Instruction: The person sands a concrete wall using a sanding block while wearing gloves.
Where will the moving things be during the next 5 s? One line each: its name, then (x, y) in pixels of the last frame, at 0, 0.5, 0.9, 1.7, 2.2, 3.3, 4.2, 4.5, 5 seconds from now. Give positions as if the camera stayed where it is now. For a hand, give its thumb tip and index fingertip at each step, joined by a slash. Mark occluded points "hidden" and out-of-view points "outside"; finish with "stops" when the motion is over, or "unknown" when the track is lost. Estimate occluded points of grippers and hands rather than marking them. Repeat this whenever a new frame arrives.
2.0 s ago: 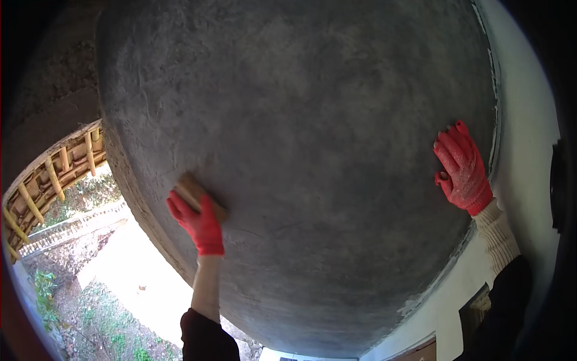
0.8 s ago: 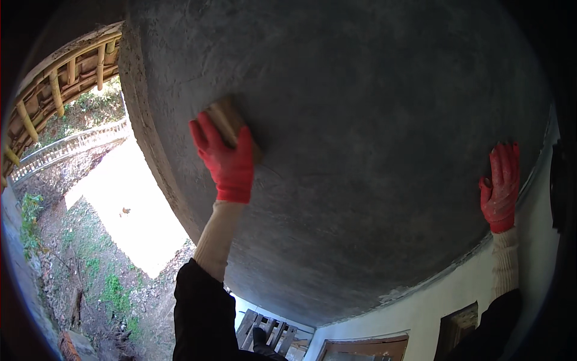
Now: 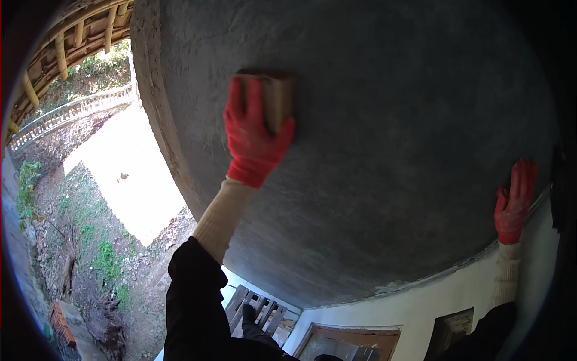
tan sanding block: (266, 102) (284, 97) (332, 109) (268, 92) (429, 149) hidden (478, 229) hidden (482, 210)
left hand: (287, 116)/(257, 79) (307, 117)/(278, 72) (338, 134)/(325, 83) (290, 94)/(243, 69) (443, 182)/(446, 134) (388, 91)/(390, 45) (376, 93)/(380, 57) unknown
right hand: (508, 184)/(515, 160) (512, 182)/(520, 160) (512, 179)/(520, 158) (500, 187)/(509, 162) (468, 194)/(494, 167) unknown

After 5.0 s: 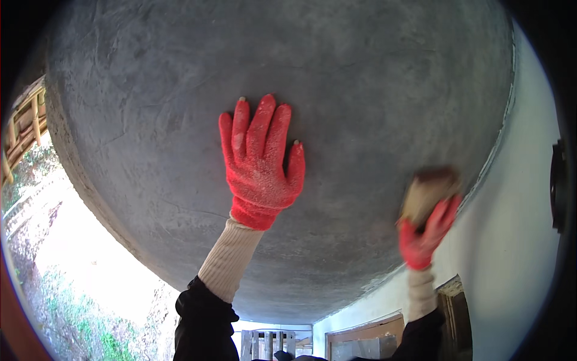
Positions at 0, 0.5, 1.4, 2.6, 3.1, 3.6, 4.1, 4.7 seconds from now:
tan sanding block: (428, 199) (429, 187) (430, 175) (424, 72) (423, 20) outside hidden hidden
left hand: (292, 141)/(283, 103) (284, 140)/(272, 102) (295, 143)/(288, 104) (203, 141)/(172, 109) (179, 78)/(147, 39) (219, 34)/outside (211, 40)/outside (210, 35)/outside
right hand: (402, 215)/(445, 193) (409, 196)/(454, 178) (411, 187)/(454, 161) (402, 102)/(441, 56) (403, 48)/(434, 4) unknown

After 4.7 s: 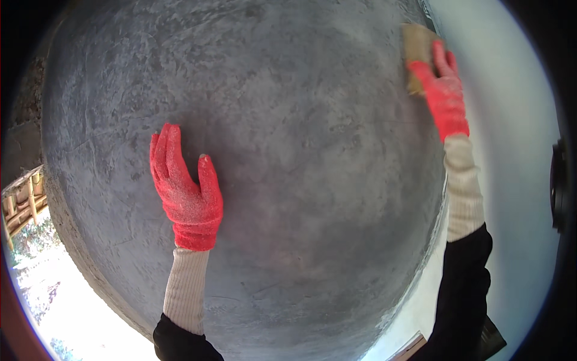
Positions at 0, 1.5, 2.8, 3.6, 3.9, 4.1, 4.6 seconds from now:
tan sanding block: (421, 58) (404, 126) (308, 135) (279, 246) (343, 4) (253, 197) (292, 22)
left hand: (196, 154)/(175, 123) (199, 125)/(188, 91) (177, 140)/(158, 110) (163, 154)/(143, 128) stops
right hand: (401, 65)/(420, 39) (393, 153)/(414, 114) (337, 176)/(332, 145) (305, 226)/(275, 234) (330, 27)/outside (285, 198)/(259, 188) (292, 52)/(298, 14)

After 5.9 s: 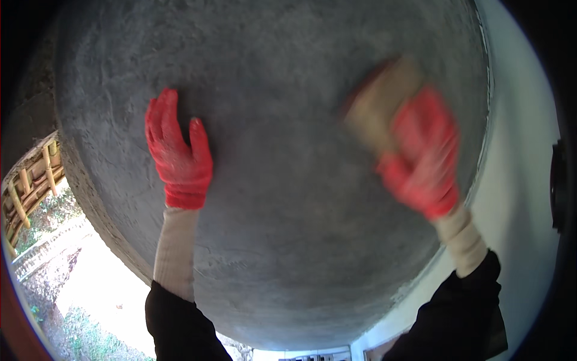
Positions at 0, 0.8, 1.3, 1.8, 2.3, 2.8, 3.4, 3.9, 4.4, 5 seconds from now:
tan sanding block: (388, 108) (368, 229) (404, 124) (496, 62) (486, 79) (419, 150) (403, 191) (391, 210) (472, 108) (449, 95)
left hand: (193, 113)/(173, 84) (244, 99)/(233, 60) (241, 103)/(231, 65) (248, 102)/(240, 62) (247, 105)/(239, 66) (246, 102)/(239, 67) (243, 98)/(241, 66) (244, 91)/(237, 58) (262, 89)/(254, 49) (267, 95)/(258, 53)
right hand: (396, 160)/(396, 123) (384, 234)/(376, 212) (407, 168)/(420, 136) (492, 68)/(512, 61) (476, 92)/(496, 66) (425, 179)/(433, 155) (417, 204)/(414, 195) (402, 231)/(407, 216) (455, 141)/(478, 112) (441, 136)/(459, 102)

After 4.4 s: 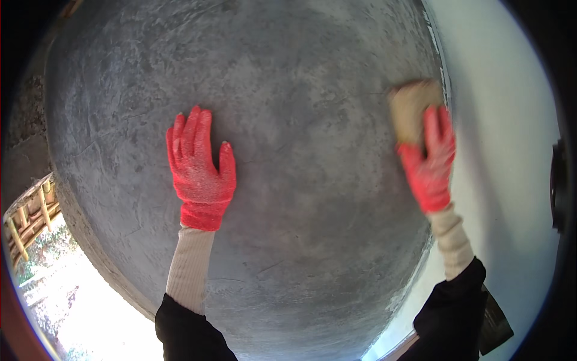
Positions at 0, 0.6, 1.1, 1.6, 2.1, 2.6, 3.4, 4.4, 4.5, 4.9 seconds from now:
tan sanding block: (417, 116) (388, 111) (429, 76) (375, 134) (342, 245) (329, 222) (338, 232) (384, 130) (334, 244) (428, 75)
left hand: (221, 140)/(209, 107) (225, 143)/(213, 110) (232, 141)/(219, 108) (225, 143)/(217, 111) (227, 141)/(220, 109) (226, 138)/(220, 108) (224, 140)/(217, 109) (228, 142)/(217, 111) (230, 140)/(219, 109) (228, 137)/(221, 107)
right hand: (406, 151)/(421, 118) (388, 150)/(397, 116) (419, 100)/(434, 69) (389, 166)/(388, 139) (360, 244)/(352, 237) (352, 228)/(348, 214) (362, 238)/(348, 226) (385, 168)/(396, 135) (350, 248)/(344, 240) (419, 99)/(434, 67)

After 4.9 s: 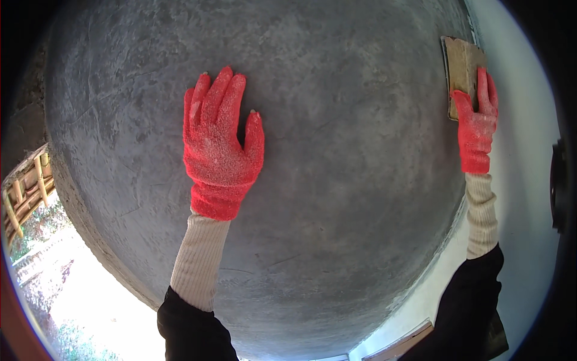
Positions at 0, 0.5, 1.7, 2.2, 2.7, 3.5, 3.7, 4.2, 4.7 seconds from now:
tan sanding block: (463, 77) (406, 128) (390, 170) (356, 262) (413, 131) (344, 263) (388, 177) (360, 250) (352, 242)
left hand: (247, 111)/(244, 74) (240, 117)/(234, 80) stops
right hand: (452, 99)/(470, 70) (413, 164)/(421, 134) (410, 193)/(412, 174) (366, 265)/(365, 254) (411, 171)/(421, 145) (361, 255)/(354, 255) (401, 197)/(404, 176) (375, 252)/(372, 244) (375, 230)/(369, 221)

